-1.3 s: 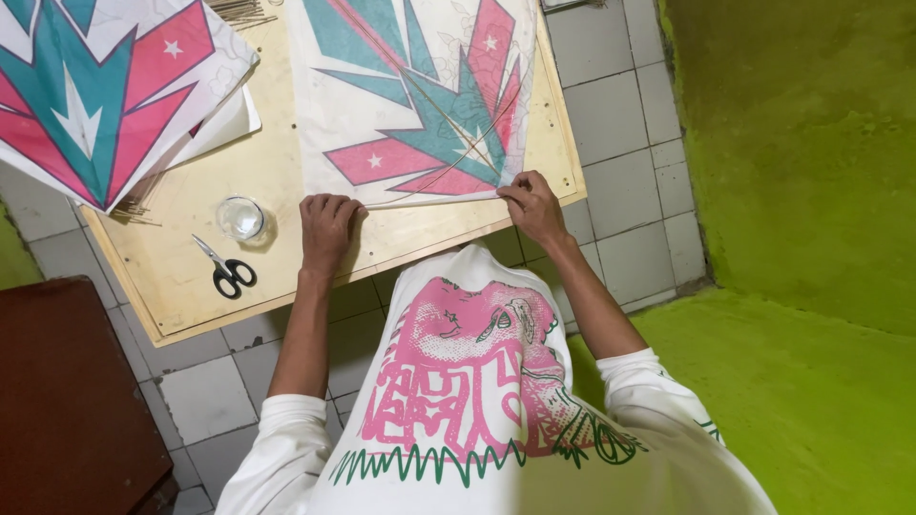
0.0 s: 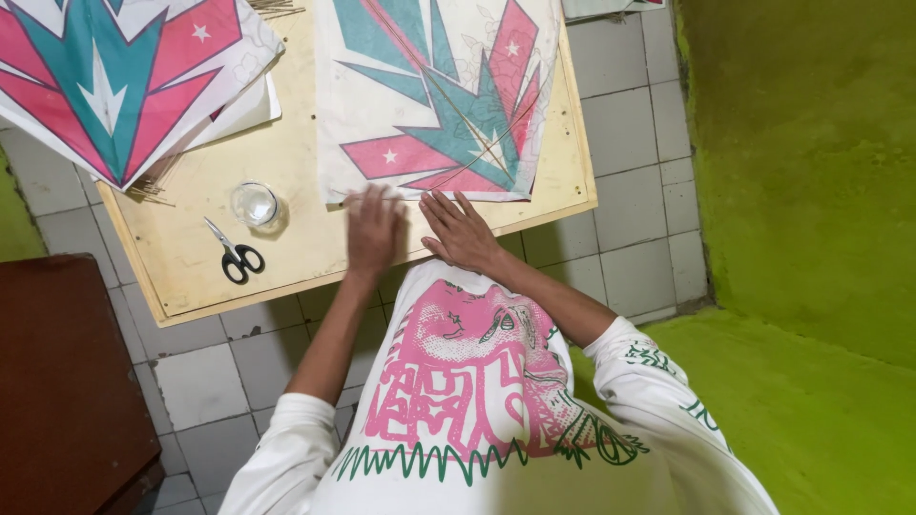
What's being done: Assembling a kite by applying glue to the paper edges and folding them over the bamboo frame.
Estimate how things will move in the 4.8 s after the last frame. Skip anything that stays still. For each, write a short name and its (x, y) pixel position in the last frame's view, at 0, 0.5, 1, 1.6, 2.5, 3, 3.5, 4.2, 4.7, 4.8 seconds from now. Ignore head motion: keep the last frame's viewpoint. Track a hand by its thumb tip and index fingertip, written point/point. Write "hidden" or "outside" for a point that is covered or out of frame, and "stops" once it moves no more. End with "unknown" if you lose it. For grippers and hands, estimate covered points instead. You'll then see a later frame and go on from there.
left hand: (403, 209)/(397, 194) (338, 213)/(334, 194) (316, 188)/(324, 189) (403, 234)/(391, 216) (370, 209)/(339, 184) (344, 199)/(347, 194) (328, 197)/(331, 189) (320, 185)/(319, 174) stops
right hand: (419, 240)/(417, 204) (420, 240)/(417, 204) (421, 241)/(418, 205) (421, 241)/(418, 204) (421, 239)/(418, 204) (421, 240)/(418, 205) (422, 241)/(418, 205) (407, 225)/(392, 200) (387, 226)/(370, 197) (384, 224)/(369, 198)

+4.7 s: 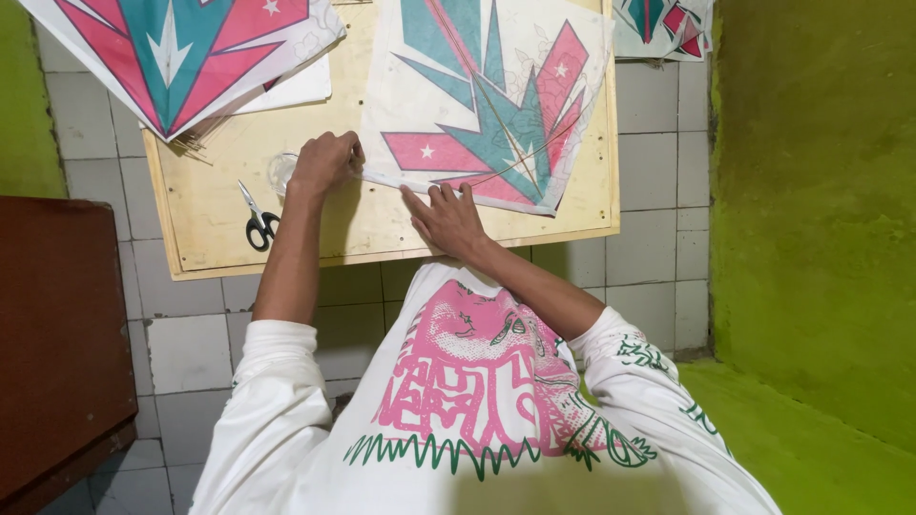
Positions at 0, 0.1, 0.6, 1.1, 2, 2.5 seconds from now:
left hand: (353, 169)/(354, 158) (354, 169)/(354, 155) (420, 214)/(418, 190) (403, 197)/(374, 167) (428, 216)/(417, 182) (411, 195)/(380, 167)
right hand: (414, 218)/(402, 186) (411, 215)/(401, 188) (414, 215)/(412, 196) (412, 216)/(400, 189) (460, 232)/(468, 199) (472, 233)/(481, 199)

